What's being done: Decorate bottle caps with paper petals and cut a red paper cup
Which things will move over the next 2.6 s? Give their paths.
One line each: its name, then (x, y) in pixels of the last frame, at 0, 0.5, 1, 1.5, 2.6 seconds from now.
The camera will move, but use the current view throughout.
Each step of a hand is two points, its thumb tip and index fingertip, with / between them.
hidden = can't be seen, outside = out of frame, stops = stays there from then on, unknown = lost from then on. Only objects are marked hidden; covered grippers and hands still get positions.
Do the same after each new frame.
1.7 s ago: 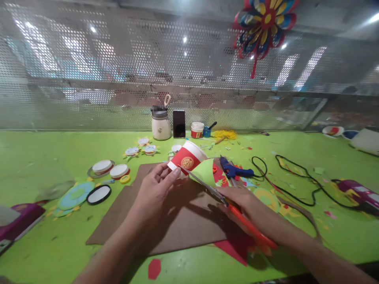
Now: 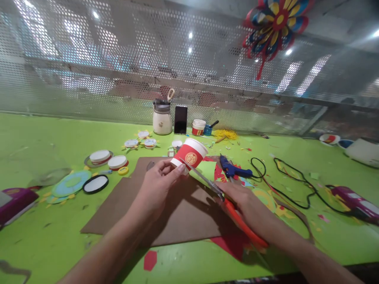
left hand: (188, 165)/(181, 163) (185, 163)/(180, 162) (184, 163)/(178, 159) (186, 165)/(178, 155) (179, 159)/(177, 155)
right hand: (225, 199)/(210, 188) (225, 200)/(209, 189) (224, 200)/(210, 189) (218, 200)/(206, 189) (217, 201)/(209, 198)

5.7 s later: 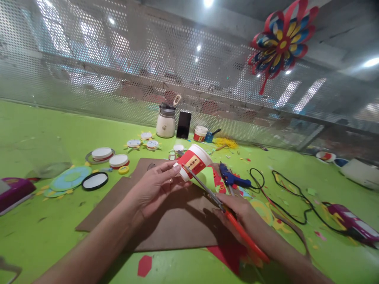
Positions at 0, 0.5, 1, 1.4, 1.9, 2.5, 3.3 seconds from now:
left hand: (183, 169)/(186, 164) (182, 168)/(180, 160) (185, 169)/(182, 163) (189, 169)/(183, 162) (189, 170)/(176, 158) (191, 173)/(178, 159) (189, 168)/(184, 160)
right hand: (215, 209)/(208, 206) (217, 210)/(205, 202) (216, 209)/(205, 197) (216, 209)/(204, 196) (216, 209)/(205, 201) (215, 208)/(204, 197) (217, 207)/(205, 197)

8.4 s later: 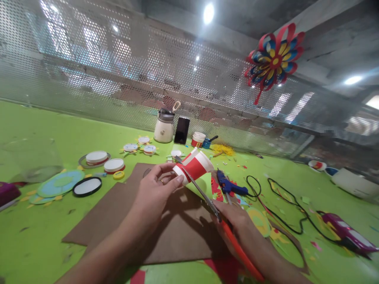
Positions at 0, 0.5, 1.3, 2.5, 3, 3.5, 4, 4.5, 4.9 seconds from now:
red and yellow handled scissors: (222, 222) (222, 220) (223, 223) hidden hidden hidden (220, 203) (238, 188) (250, 178)
red paper cup: (193, 165) (192, 165) (189, 164) (191, 164) (189, 198) stops
white and red paper cup base: hidden hidden hidden hidden (180, 174) (169, 171) (168, 170) (163, 167) (161, 165)

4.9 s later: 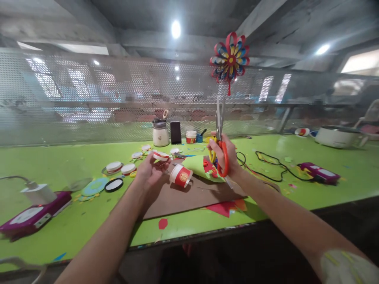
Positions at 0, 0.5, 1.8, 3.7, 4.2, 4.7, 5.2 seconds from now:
red and yellow handled scissors: (220, 145) (206, 164) (222, 151) (193, 195) (194, 181) stops
red paper cup: (181, 176) (181, 176) (192, 133) (191, 142) stops
white and red paper cup base: (161, 156) (165, 156) hidden hidden (186, 173) stops
left hand: (155, 153)/(162, 153) (163, 150)/(169, 151) (197, 130)/(196, 126) unknown
right hand: (210, 140)/(210, 134) (200, 164)/(199, 158) (211, 147)/(212, 146) (190, 190)/(189, 182) (186, 127)/(187, 125) (186, 133)/(187, 130) (191, 130)/(191, 126)

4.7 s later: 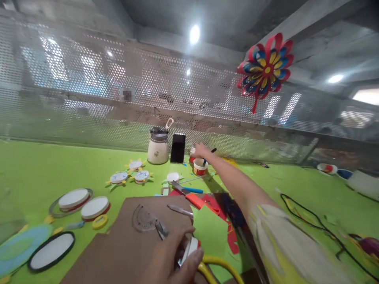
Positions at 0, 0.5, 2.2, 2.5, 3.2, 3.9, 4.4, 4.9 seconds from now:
red and yellow handled scissors: (204, 267) (204, 267) hidden hidden (194, 282) (203, 270) (236, 255) (240, 266)
red paper cup: (200, 167) (200, 167) (189, 159) (193, 159) stops
white and red paper cup base: (191, 251) (190, 252) hidden (179, 235) (164, 214) (163, 207) (174, 218) (181, 224)
right hand: (193, 151)/(194, 147) (200, 150)/(201, 144) (189, 154)/(191, 149) (193, 153)/(194, 148) outside outside/(201, 264) (228, 275)/(215, 255) outside/(213, 263)

